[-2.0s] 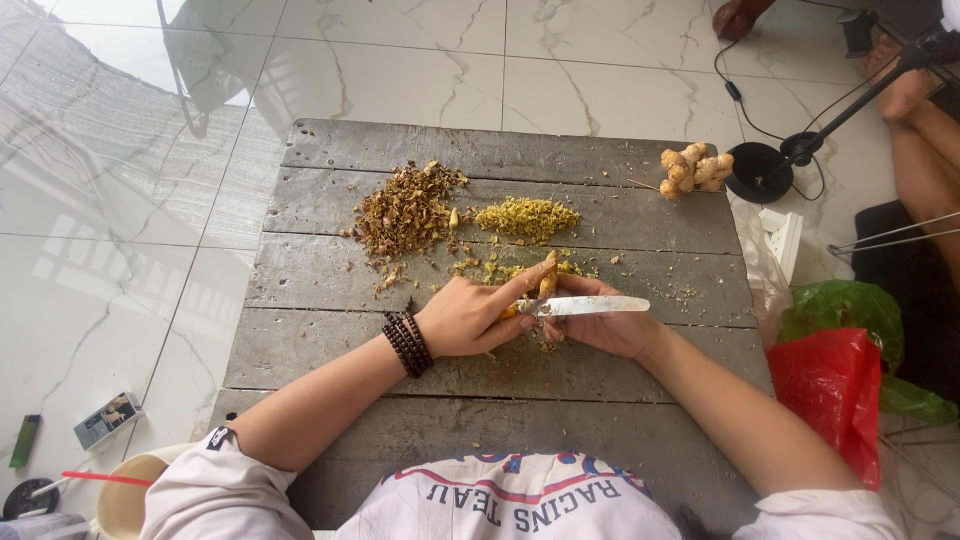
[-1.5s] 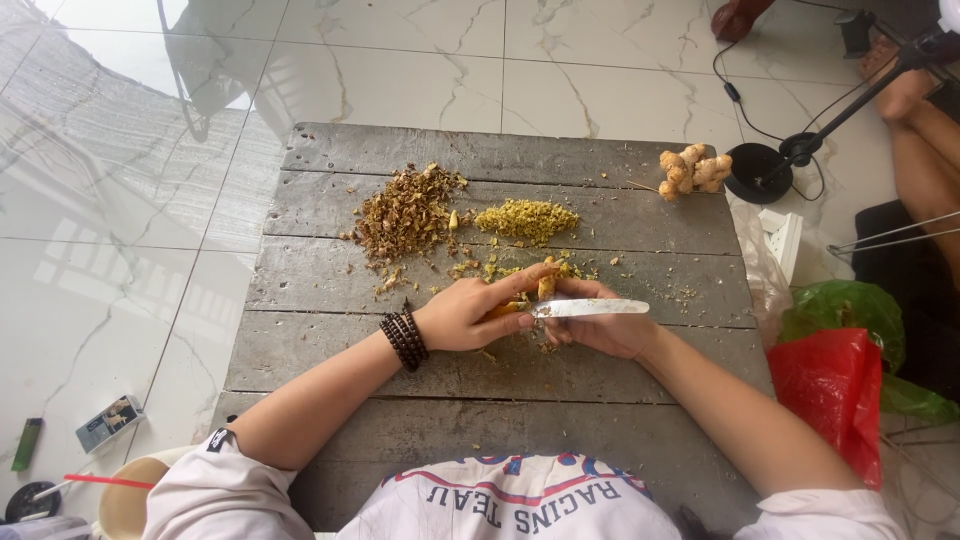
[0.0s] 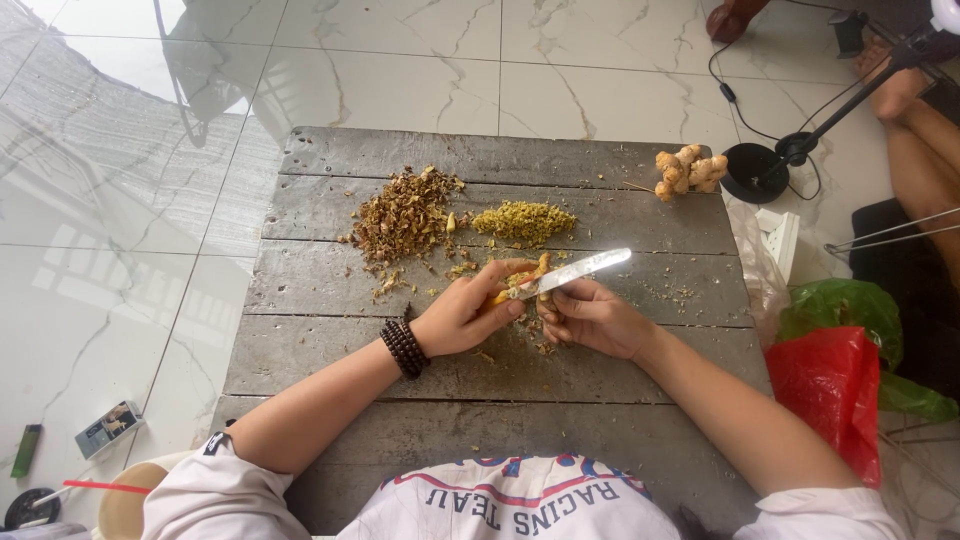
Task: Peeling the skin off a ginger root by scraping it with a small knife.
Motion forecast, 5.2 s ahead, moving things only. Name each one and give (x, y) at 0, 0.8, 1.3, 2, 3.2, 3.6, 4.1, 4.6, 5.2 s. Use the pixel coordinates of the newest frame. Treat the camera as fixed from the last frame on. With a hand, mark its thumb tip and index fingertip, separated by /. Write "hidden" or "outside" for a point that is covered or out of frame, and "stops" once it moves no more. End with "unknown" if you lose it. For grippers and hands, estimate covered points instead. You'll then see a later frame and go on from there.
small knife with yellow handle: (555, 278) (560, 283) (561, 303) (562, 307) (554, 302) (558, 296) (557, 290) (562, 289) (559, 310)
right hand: (554, 299)/(540, 299) (553, 305)/(538, 312) (555, 307)/(533, 297) (559, 304)/(536, 291) (557, 306)/(538, 286) (559, 306)/(541, 284) (558, 302)/(539, 283) (561, 301)/(542, 274) (574, 298)/(538, 285)

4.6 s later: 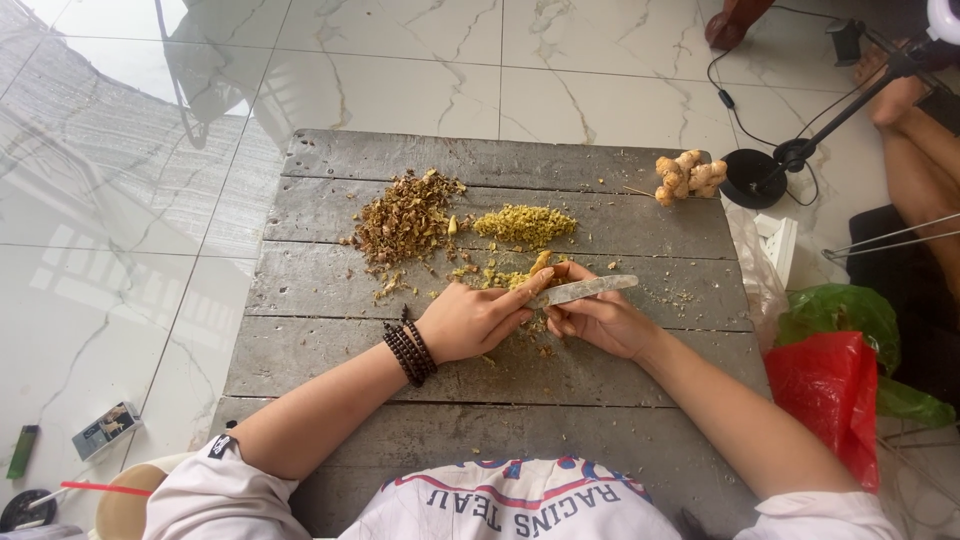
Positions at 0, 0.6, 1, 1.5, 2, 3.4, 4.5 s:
small knife with yellow handle: (562, 293) (560, 313) (560, 316) (566, 314) (566, 288) (573, 300) (557, 309)
small piece of ginger root: (542, 273) (544, 295) (545, 296) (548, 297) (548, 308) (551, 297) (547, 287)
right hand: (562, 304)/(543, 278) (575, 301)/(539, 288) (581, 304)/(540, 288) (565, 312)/(535, 285) (556, 309)/(527, 301) (560, 315)/(541, 272) (564, 298)/(536, 283)

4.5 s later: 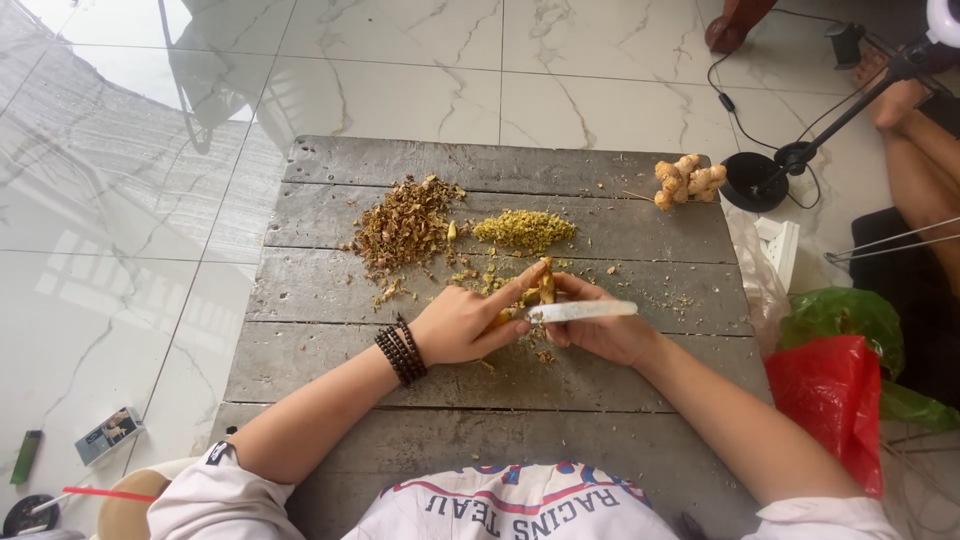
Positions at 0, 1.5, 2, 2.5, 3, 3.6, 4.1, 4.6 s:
small knife with yellow handle: (555, 312) (488, 228) (513, 270) (491, 224) (554, 303) stops
small piece of ginger root: (546, 289) (494, 266) (493, 260) (486, 258) (536, 291) stops
left hand: (525, 321)/(540, 264) (475, 267)/(475, 235) (489, 287)/(494, 253) (469, 259)/(471, 246) (529, 319)/(530, 265) (527, 314)/(532, 252) (527, 311)/(537, 262) (525, 313)/(537, 263)
right hand: (563, 300)/(535, 286) (556, 297)/(536, 289) (554, 299)/(533, 292) (552, 303)/(532, 295) (550, 308)/(530, 290) (544, 310)/(537, 289) stops

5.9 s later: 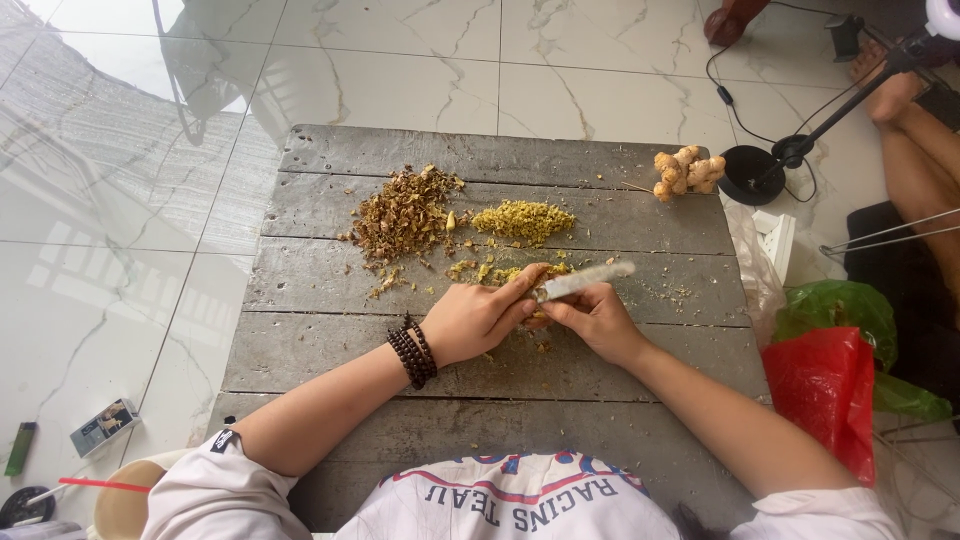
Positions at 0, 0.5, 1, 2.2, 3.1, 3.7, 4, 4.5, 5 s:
small knife with yellow handle: (561, 285) (559, 282) (560, 283) (558, 292) (556, 276) (468, 191) (527, 283) (451, 325) (418, 289)
small piece of ginger root: (537, 300) (533, 304) (533, 304) (536, 298) (536, 295) (574, 250) (631, 236) (634, 235) (626, 237)
left hand: (529, 303)/(540, 265) (527, 301)/(538, 268) (526, 301)/(541, 262) (525, 302)/(538, 268) (519, 299)/(534, 269) (479, 242)/(461, 249) (525, 319)/(536, 325) (460, 341)/(466, 326) (382, 335)/(381, 326)
right hand: (537, 308)/(531, 294) (538, 307)/(531, 302) (539, 308)/(525, 301) (540, 311)/(530, 298) (535, 308)/(528, 293) (577, 265)/(570, 243) (623, 248)/(623, 228) stops

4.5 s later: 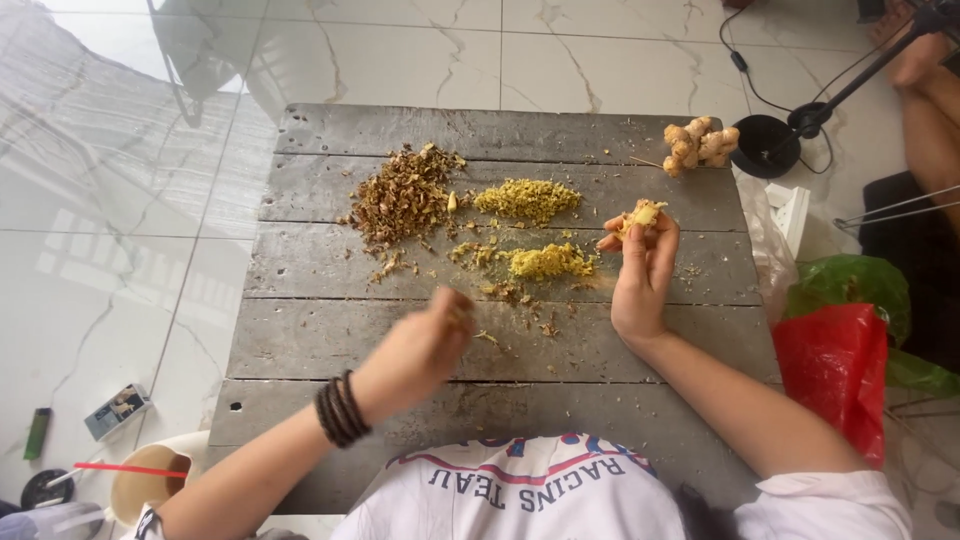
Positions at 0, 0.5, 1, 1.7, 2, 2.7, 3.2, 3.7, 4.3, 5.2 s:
small knife with yellow handle: (454, 312) (420, 275) (418, 242) (433, 233) (434, 224) (552, 286) (553, 272) (556, 272) (555, 278) (558, 250)
small piece of ginger root: (642, 218) (634, 220) (606, 225) (596, 228) (578, 237) (540, 268) stops
left hand: (463, 328)/(470, 312) (384, 323)/(384, 313) (392, 288)/(393, 268) (412, 274)/(410, 231) (410, 270)/(416, 221) (530, 300)/(545, 246) (523, 288)/(539, 238) (524, 291)/(543, 245) (525, 298)/(545, 245) (527, 275)/(541, 237)
right hand: (638, 228)/(640, 213) (634, 231)/(634, 216) (599, 241)/(604, 218) (591, 245)/(593, 222) (577, 250)/(575, 228) (548, 295)/(535, 258) (542, 288)/(529, 287) (541, 285)/(529, 295) (563, 285)/(544, 247) (551, 271)/(537, 272)

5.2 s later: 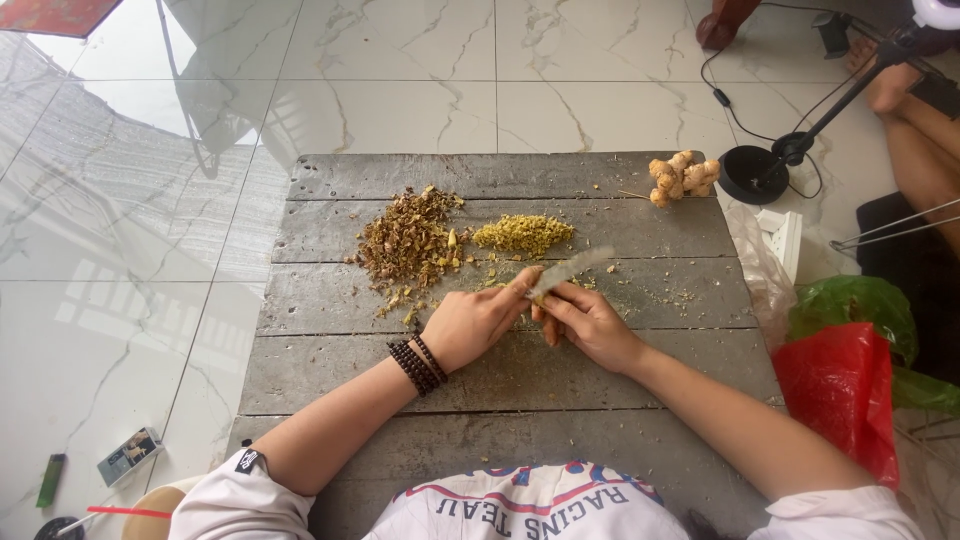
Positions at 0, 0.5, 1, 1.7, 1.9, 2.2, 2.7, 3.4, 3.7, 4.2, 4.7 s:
small knife with yellow handle: (552, 278) (558, 293) (551, 277) (539, 277) (552, 304) (556, 321) (544, 297) (545, 285) (550, 298) (551, 293) (548, 287)
small piece of ginger root: (537, 297) (534, 291) (533, 301) (532, 304) (533, 303) (538, 305) (540, 315) stops
left hand: (523, 303)/(535, 265) (522, 314)/(535, 264) (518, 302)/(528, 268) (515, 297)/(518, 255) (518, 318)/(533, 282) (520, 333)/(535, 281) (513, 318)/(523, 264) (515, 311)/(526, 274) (515, 321)/(527, 275) (514, 318)/(525, 278) (510, 311)/(525, 274)
right hand: (547, 298)/(533, 300) (545, 307)/(533, 273) (537, 310)/(526, 293) (532, 317)/(523, 289) (533, 325)/(530, 295) (535, 328)/(533, 292) (545, 332)/(530, 286) (542, 338)/(526, 296) (541, 338)/(529, 297) stops

